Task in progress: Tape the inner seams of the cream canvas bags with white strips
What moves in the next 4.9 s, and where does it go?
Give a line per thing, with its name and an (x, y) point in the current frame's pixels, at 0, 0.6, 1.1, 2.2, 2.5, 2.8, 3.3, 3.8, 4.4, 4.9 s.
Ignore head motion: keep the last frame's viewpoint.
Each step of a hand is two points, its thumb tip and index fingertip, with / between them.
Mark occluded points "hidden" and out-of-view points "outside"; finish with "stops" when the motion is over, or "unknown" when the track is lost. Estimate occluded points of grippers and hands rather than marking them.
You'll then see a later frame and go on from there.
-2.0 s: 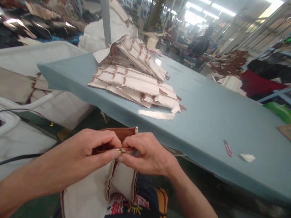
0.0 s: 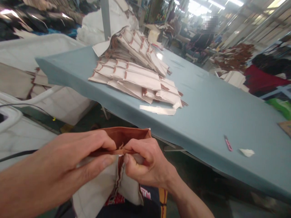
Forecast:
cream canvas bag with brown lining: (113, 174) (112, 171) (123, 170) (123, 171) (122, 172) (122, 175) (122, 173) (127, 170) (134, 184) (124, 176)
left hand: (110, 150)/(109, 158) (110, 150)/(111, 150) (137, 147)/(120, 155) (128, 145)/(112, 161) (125, 151)/(108, 168) (125, 167)/(104, 172) (122, 151)/(108, 168) (126, 155)/(111, 173) (135, 154)/(126, 175) (120, 147)/(112, 163)
right hand: (129, 159)/(127, 165) (125, 158)/(125, 165) (133, 156)/(138, 166) (126, 159)/(133, 169) (126, 163)/(131, 174) (119, 168)/(130, 173) (124, 168)/(126, 175) (131, 153)/(143, 155) (142, 139)/(138, 152) (141, 143)/(138, 151)

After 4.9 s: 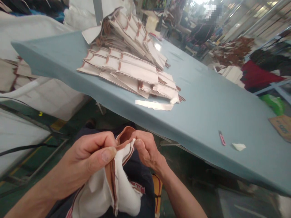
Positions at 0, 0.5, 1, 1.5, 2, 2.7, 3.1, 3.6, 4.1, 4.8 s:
cream canvas bag with brown lining: (114, 179) (117, 171) (132, 166) (128, 165) (118, 172) (120, 175) (118, 171) (118, 172) (115, 172) (112, 166)
left hand: (109, 148)/(102, 164) (97, 136)/(98, 147) (127, 141)/(129, 147) (120, 144)/(114, 156) (110, 152)/(106, 169) (113, 166)/(107, 180) (113, 161)/(106, 173) (111, 158)/(106, 175) (107, 156)/(102, 172) (111, 132)/(101, 149)
right hand: (134, 141)/(132, 149) (147, 133)/(147, 145) (129, 135)/(138, 142) (119, 135)/(125, 142) (105, 168)/(121, 157) (103, 169)/(125, 163) (114, 160)/(121, 157) (116, 155)/(117, 163) (118, 149)/(117, 156) (99, 145)/(124, 140)

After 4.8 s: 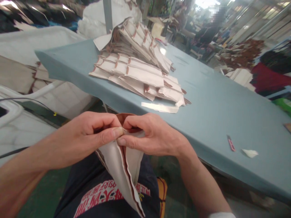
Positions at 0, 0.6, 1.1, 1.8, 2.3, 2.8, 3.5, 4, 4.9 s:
cream canvas bag with brown lining: (124, 160) (126, 162) (120, 161) (128, 160) (130, 164) (126, 167) (123, 169) (127, 167) (128, 174)
left hand: (122, 129)/(113, 145) (123, 137)/(111, 154) unknown
right hand: (113, 140)/(134, 137) (116, 146)/(129, 144) (115, 146)/(125, 149) (117, 165)/(132, 154) (123, 158)/(135, 152) (133, 155)/(134, 159) (129, 154)/(128, 159) (128, 150)/(130, 159) (109, 166)/(137, 155)

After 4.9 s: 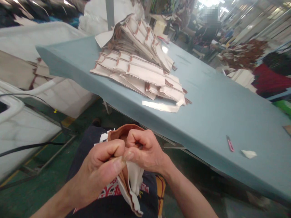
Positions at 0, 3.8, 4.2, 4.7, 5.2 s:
cream canvas bag with brown lining: (128, 171) (118, 114) (98, 149) (82, 178) (95, 145)
left hand: (129, 153)/(107, 171) (136, 114)/(122, 127) (77, 120)/(72, 147) unknown
right hand: (110, 163)/(137, 153) (130, 109)/(128, 123) (123, 115)/(124, 135) unknown

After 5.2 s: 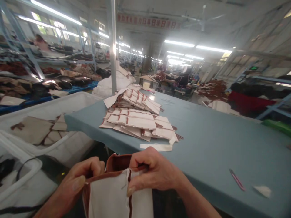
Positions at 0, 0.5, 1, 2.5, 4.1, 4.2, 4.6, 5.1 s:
cream canvas bag with brown lining: (116, 194) (120, 176) (122, 187) (126, 198) hidden (124, 181) (126, 179) (132, 194)
left hand: (80, 175)/(86, 186) (116, 158)/(115, 166) (120, 169)/(114, 184) (126, 175)/(117, 184) unknown
right hand: (117, 212)/(141, 174) (101, 172)/(131, 161) (113, 178)/(132, 172) (129, 175)/(135, 175) (147, 155)/(148, 153) (145, 150)/(147, 149) (145, 145)/(145, 148) (150, 142)/(151, 146)

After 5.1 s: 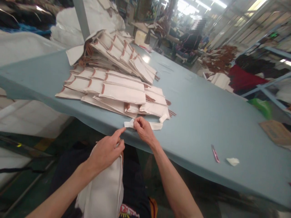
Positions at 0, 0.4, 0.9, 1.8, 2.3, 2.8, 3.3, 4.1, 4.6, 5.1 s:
cream canvas bag with brown lining: (104, 185) (111, 177) (116, 171) (117, 172) (117, 171) (131, 168) (132, 168) (133, 168) (124, 180) (124, 180)
white tape strip: (153, 126) (155, 125) (153, 121) (169, 126) (166, 126) (166, 128) (179, 131) (193, 125) (158, 140) (102, 192)
left hand: (121, 140)/(125, 130) (126, 136)/(127, 126) (126, 137)/(127, 126) (127, 138)/(127, 125) (127, 137)/(128, 123) (145, 135)/(147, 125) unknown
right hand: (133, 122)/(134, 126) (141, 117)/(141, 122) (169, 116)/(162, 118) (185, 118)/(183, 118) (179, 121)/(177, 120) (176, 121)/(174, 120) (192, 117)/(191, 117) (216, 111)/(206, 120) unknown

